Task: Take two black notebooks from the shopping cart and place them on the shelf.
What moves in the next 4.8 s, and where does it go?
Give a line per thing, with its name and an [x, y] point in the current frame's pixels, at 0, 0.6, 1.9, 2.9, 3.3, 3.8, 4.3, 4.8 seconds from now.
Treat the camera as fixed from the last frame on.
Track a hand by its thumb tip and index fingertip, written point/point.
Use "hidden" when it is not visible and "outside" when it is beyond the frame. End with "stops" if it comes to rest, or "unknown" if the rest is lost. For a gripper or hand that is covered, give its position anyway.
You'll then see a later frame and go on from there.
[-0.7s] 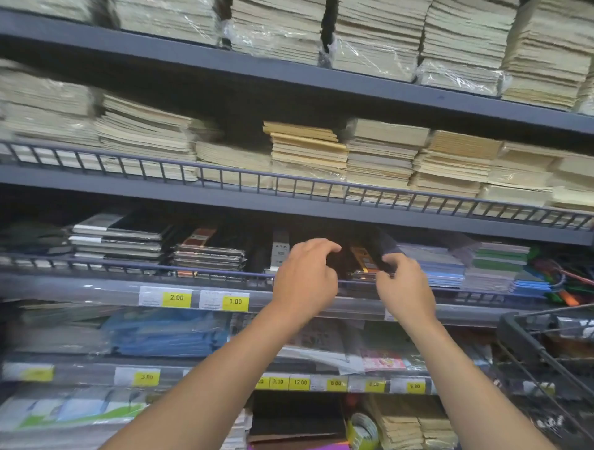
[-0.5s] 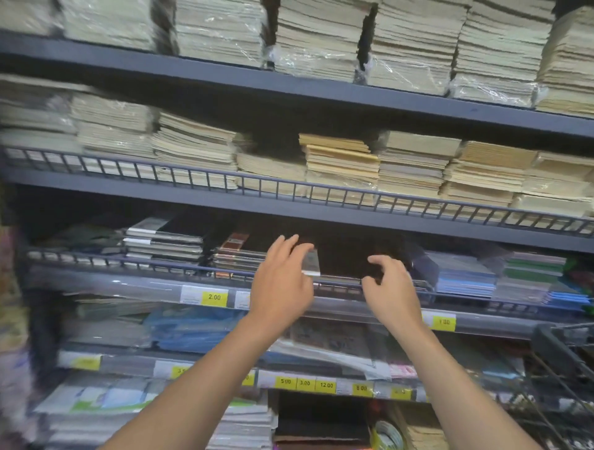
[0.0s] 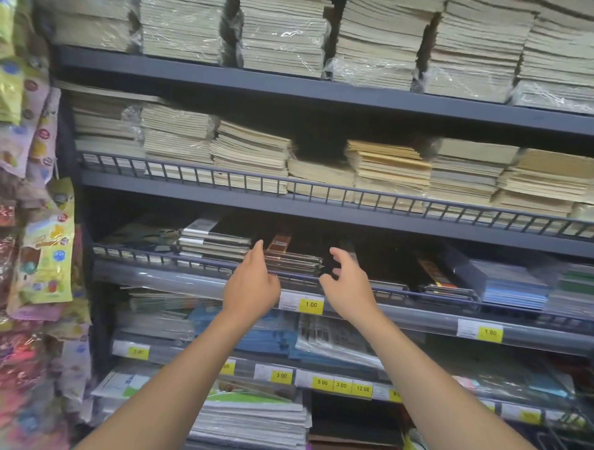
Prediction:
left hand: [270, 275]/[259, 240] [267, 274]/[264, 242] [258, 264]/[263, 235] [259, 263]/[258, 239] [265, 262]/[258, 243] [270, 261]/[263, 264] [268, 262]/[261, 251] [268, 262]/[262, 256]
right hand: [325, 273]/[331, 245] [303, 272]/[329, 246] [314, 272]/[326, 242] [311, 269]/[330, 243] [314, 268]/[328, 247] [314, 264]/[325, 248] [312, 265]/[321, 263] [313, 263]/[326, 248]

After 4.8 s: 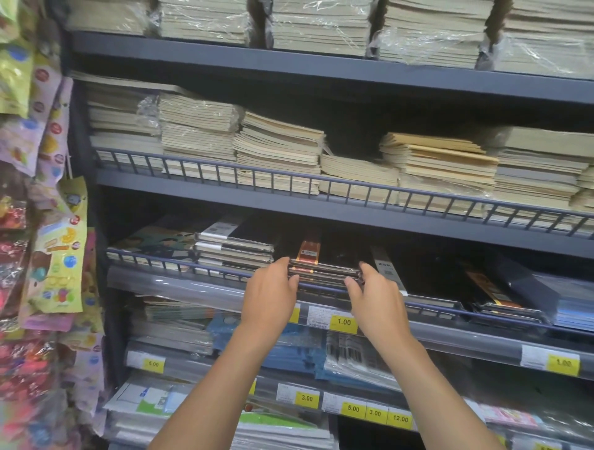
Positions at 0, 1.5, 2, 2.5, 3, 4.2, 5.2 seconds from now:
left hand: [296, 271]/[288, 264] [212, 246]/[201, 230] [212, 247]/[197, 231] [210, 244]/[199, 240] [201, 251]/[191, 227] [201, 257]/[197, 226] [195, 251]/[191, 228]
right hand: [348, 274]/[362, 257] [251, 254]/[281, 238] [257, 251]/[282, 240] [255, 252]/[283, 242] [253, 265]/[280, 243] [250, 261]/[275, 245] [251, 263]/[272, 243]

